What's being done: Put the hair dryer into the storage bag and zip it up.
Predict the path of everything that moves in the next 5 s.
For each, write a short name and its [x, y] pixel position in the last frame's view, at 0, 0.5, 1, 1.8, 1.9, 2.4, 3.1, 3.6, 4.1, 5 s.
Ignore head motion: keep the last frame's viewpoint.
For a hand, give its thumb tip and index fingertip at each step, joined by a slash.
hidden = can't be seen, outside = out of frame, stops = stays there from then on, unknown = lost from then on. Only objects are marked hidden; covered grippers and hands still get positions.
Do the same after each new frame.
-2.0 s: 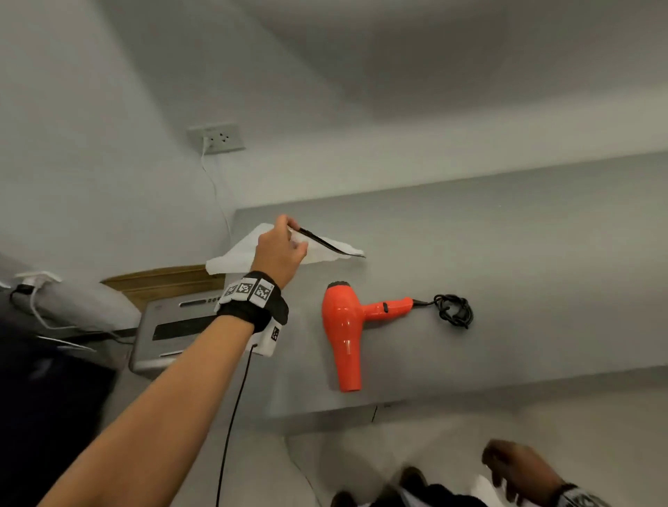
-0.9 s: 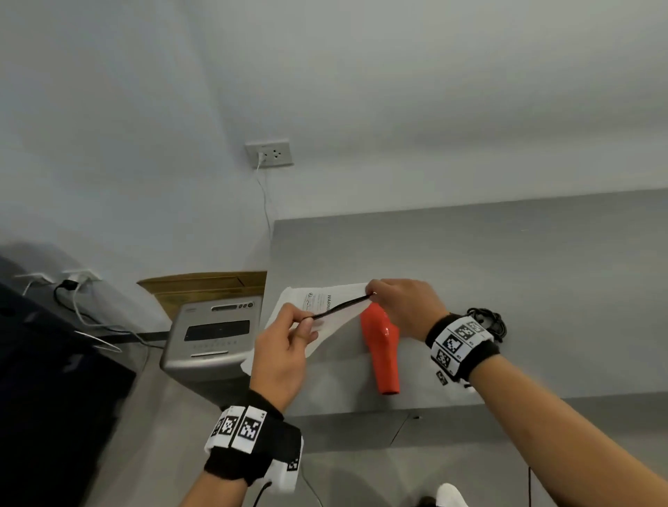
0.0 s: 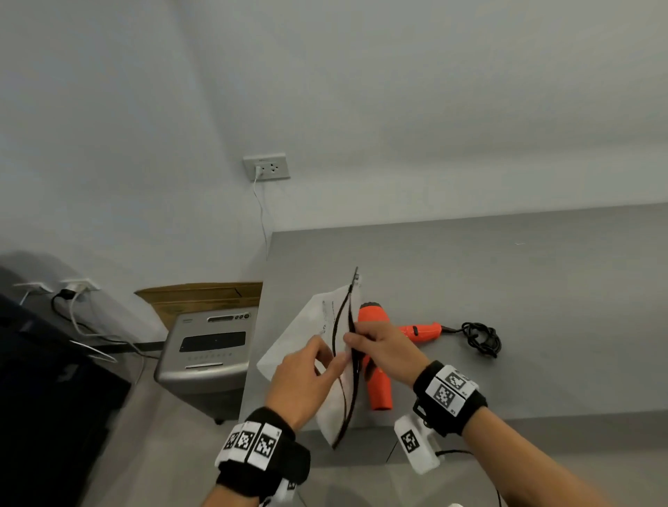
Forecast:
orange hair dryer: [380, 340] [380, 340] [376, 344] [398, 299] [408, 280] [353, 342] [354, 351] [339, 316] [337, 283] [380, 322]
translucent zip storage bag: [316, 350] [321, 363] [291, 360] [268, 359] [266, 357] [272, 366] [291, 360] [316, 321] [347, 309] [385, 329]
left hand: [347, 352]/[334, 363] [321, 340]/[318, 335] [313, 343]/[314, 346] [304, 335]/[304, 339] [303, 329]/[304, 334] [321, 308]/[323, 313] [337, 304]/[338, 307] [364, 350]/[361, 333] [404, 382]/[407, 375] [360, 321]/[359, 289]
right hand: [346, 338]/[355, 355] [398, 329]/[402, 337] [435, 354]/[435, 342] [444, 326]/[440, 346] [453, 319]/[447, 340] [397, 365]/[421, 392] [377, 368]/[400, 383] [390, 320]/[392, 343] [389, 308]/[386, 323] [416, 297]/[420, 299]

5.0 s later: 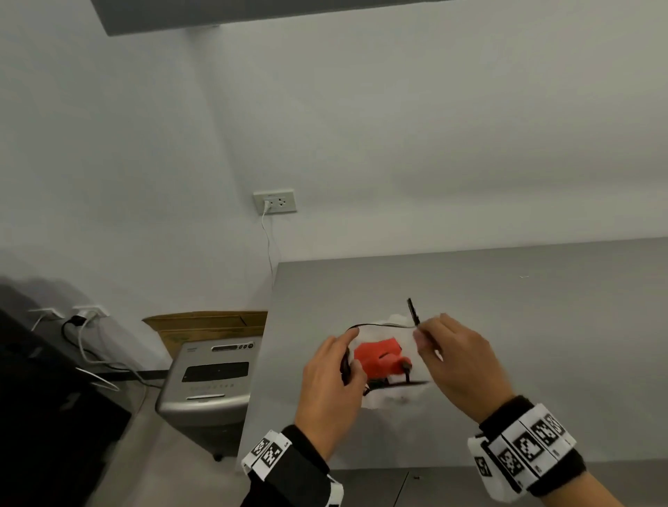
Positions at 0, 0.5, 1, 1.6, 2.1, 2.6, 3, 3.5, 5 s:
orange hair dryer: [380, 359] [403, 374] [369, 379] [390, 383] [368, 403] [334, 407] [344, 398] [361, 386] hidden
translucent zip storage bag: [384, 366] [396, 383] [398, 390] [388, 388] [375, 388] [337, 380] [350, 374] [366, 367] hidden
left hand: [359, 357]/[359, 324] [399, 369]/[389, 324] [415, 392]/[405, 343] [384, 310]/[390, 308] [347, 297]/[357, 305] [293, 297]/[303, 302] [275, 310]/[286, 315] [289, 326]/[300, 326] unknown
right hand: [415, 334]/[419, 335] [429, 352]/[458, 389] [455, 350]/[443, 352] [391, 302]/[380, 295] [363, 303]/[363, 309] [361, 314]/[369, 323] [427, 317]/[430, 322] [428, 326]/[430, 322] unknown

